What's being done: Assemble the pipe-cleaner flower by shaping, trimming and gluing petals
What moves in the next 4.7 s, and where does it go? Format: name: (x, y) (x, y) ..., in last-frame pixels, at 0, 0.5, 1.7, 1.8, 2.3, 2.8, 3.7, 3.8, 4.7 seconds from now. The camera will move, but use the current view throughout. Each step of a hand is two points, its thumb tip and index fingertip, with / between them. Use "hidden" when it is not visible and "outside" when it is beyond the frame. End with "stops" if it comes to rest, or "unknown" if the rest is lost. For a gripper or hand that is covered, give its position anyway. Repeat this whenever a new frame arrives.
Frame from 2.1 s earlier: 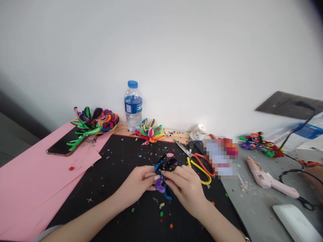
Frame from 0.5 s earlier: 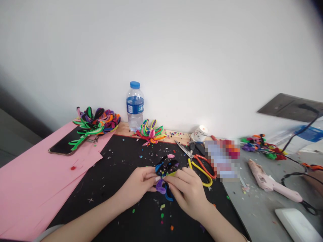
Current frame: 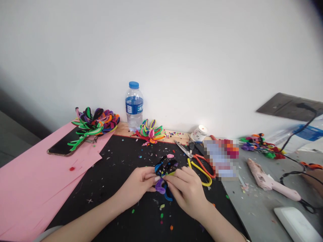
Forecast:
multicolored pipe-cleaner flower with blue, black, yellow and purple petals: (164, 177) (156, 163) (158, 164) (158, 165) (158, 165) (159, 165) (159, 167) (159, 167) (164, 172)
left hand: (162, 177)/(166, 173) (153, 165)/(156, 163) (154, 166)/(158, 165) (154, 166)/(158, 166) (154, 167)/(158, 166) (155, 167)/(158, 168) (155, 168)/(158, 169) (155, 168)/(158, 168) (159, 172)/(162, 173)
right hand: (171, 181)/(164, 179) (195, 156)/(192, 154) (187, 159)/(184, 157) (188, 159)/(185, 156) (188, 160)/(185, 158) (189, 162)/(187, 158) (190, 159)/(185, 157) (189, 158)/(185, 158) (188, 162)/(183, 163)

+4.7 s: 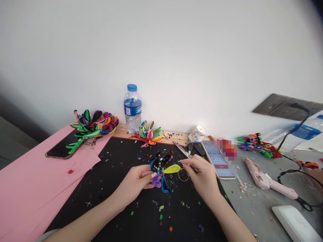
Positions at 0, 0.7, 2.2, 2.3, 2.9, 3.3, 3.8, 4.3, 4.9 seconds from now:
multicolored pipe-cleaner flower with blue, black, yellow and purple petals: (162, 173) (164, 177) (163, 176) (163, 176) (163, 176) (163, 176) (163, 176) (163, 176) (158, 167)
right hand: (186, 162)/(181, 164) (169, 173)/(165, 172) (171, 176)/(166, 173) (171, 177)/(167, 174) (170, 177)/(166, 174) (170, 177)/(165, 174) (168, 179)/(163, 173) (168, 182)/(163, 178) (193, 177)/(197, 179)

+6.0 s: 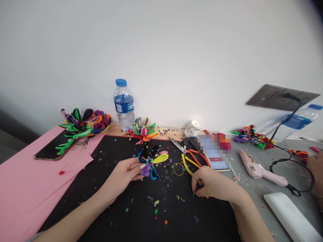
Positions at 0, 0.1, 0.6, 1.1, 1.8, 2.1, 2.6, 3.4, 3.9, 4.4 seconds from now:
multicolored pipe-cleaner flower with blue, black, yellow and purple petals: (151, 163) (151, 163) (153, 165) (159, 173) (160, 178) (160, 178) (159, 178) (159, 176) (159, 176) (155, 169)
left hand: (146, 165)/(148, 168) (146, 165)/(148, 168) (148, 168)/(151, 167) (154, 175)/(157, 174) (156, 179)/(162, 174) (156, 178)/(161, 173) (156, 177)/(161, 172) (155, 177)/(160, 173) (155, 176)/(160, 172) (150, 171)/(152, 172)
right hand: (201, 193)/(195, 194) (201, 193)/(195, 194) (195, 191)/(192, 193) (178, 174)/(177, 178) (168, 175)/(165, 177) (169, 175)/(165, 176) (168, 177)/(163, 177) (169, 177)/(163, 177) (168, 178)/(162, 177) (182, 181)/(178, 185)

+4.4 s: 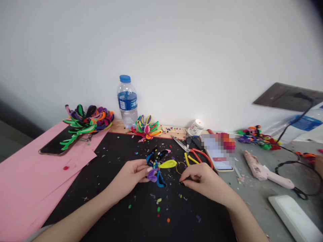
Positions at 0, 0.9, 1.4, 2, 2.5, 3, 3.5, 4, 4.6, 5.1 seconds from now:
multicolored pipe-cleaner flower with blue, black, yellow and purple petals: (158, 167) (155, 163) (156, 163) (158, 167) (164, 178) stops
small green pipe-cleaner snippet: (158, 209) (158, 209) (158, 209) (159, 209) (166, 176) (162, 174) (163, 174) hidden hidden hidden
left hand: (153, 169)/(155, 170) (150, 165)/(151, 168) (151, 165)/(153, 165) (153, 168)/(156, 169) (160, 178)/(165, 175) (160, 178)/(163, 179) stops
right hand: (186, 181)/(182, 184) (166, 206)/(159, 206) (164, 207)/(156, 209) (166, 206)/(160, 212) (174, 176)/(169, 176) (171, 177)/(165, 176) (171, 176)/(167, 174) (172, 179)/(165, 178) stops

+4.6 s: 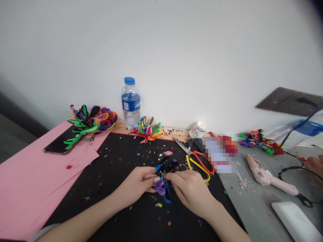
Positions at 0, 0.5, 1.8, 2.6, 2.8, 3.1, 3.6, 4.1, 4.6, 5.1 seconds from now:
multicolored pipe-cleaner flower with blue, black, yellow and purple petals: (165, 179) (165, 179) (153, 156) (154, 158) (155, 158) (155, 159) (156, 161) (157, 163) (160, 169) (163, 177)
left hand: (162, 179)/(164, 181) (162, 179)/(163, 182) (148, 159)/(152, 154) (150, 161)/(153, 156) (150, 161)/(154, 156) (151, 162)/(155, 158) (152, 163)/(156, 160) (153, 166)/(157, 165) (157, 170)/(159, 170) (162, 178)/(163, 179)
right hand: (174, 181)/(166, 179) (173, 181)/(166, 180) (181, 164)/(177, 161) (181, 162)/(177, 161) (180, 163)/(177, 160) (180, 163)/(176, 161) (179, 162)/(175, 162) (181, 163)/(177, 164) (183, 167)/(178, 167) (170, 176)/(166, 178)

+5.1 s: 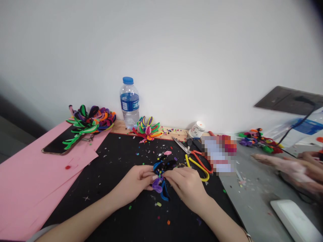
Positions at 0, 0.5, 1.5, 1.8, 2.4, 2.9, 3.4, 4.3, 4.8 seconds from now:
multicolored pipe-cleaner flower with blue, black, yellow and purple petals: (163, 177) (163, 178) (163, 179) (163, 179) (163, 179) (153, 159) (145, 148) (160, 172) (162, 182)
left hand: (161, 177)/(163, 178) (161, 178)/(165, 175) (160, 179)/(165, 173) (161, 178)/(166, 172) (160, 178)/(166, 173) (149, 161)/(152, 160) (141, 155)/(145, 152) (155, 173)/(159, 172) (161, 181)/(165, 181)
right hand: (169, 175)/(165, 177) (168, 178)/(164, 180) (166, 177)/(162, 177) (166, 177)/(161, 178) (168, 176)/(164, 177) (198, 152)/(200, 157) (191, 161)/(188, 160) (189, 164)/(186, 165) (167, 175)/(164, 177)

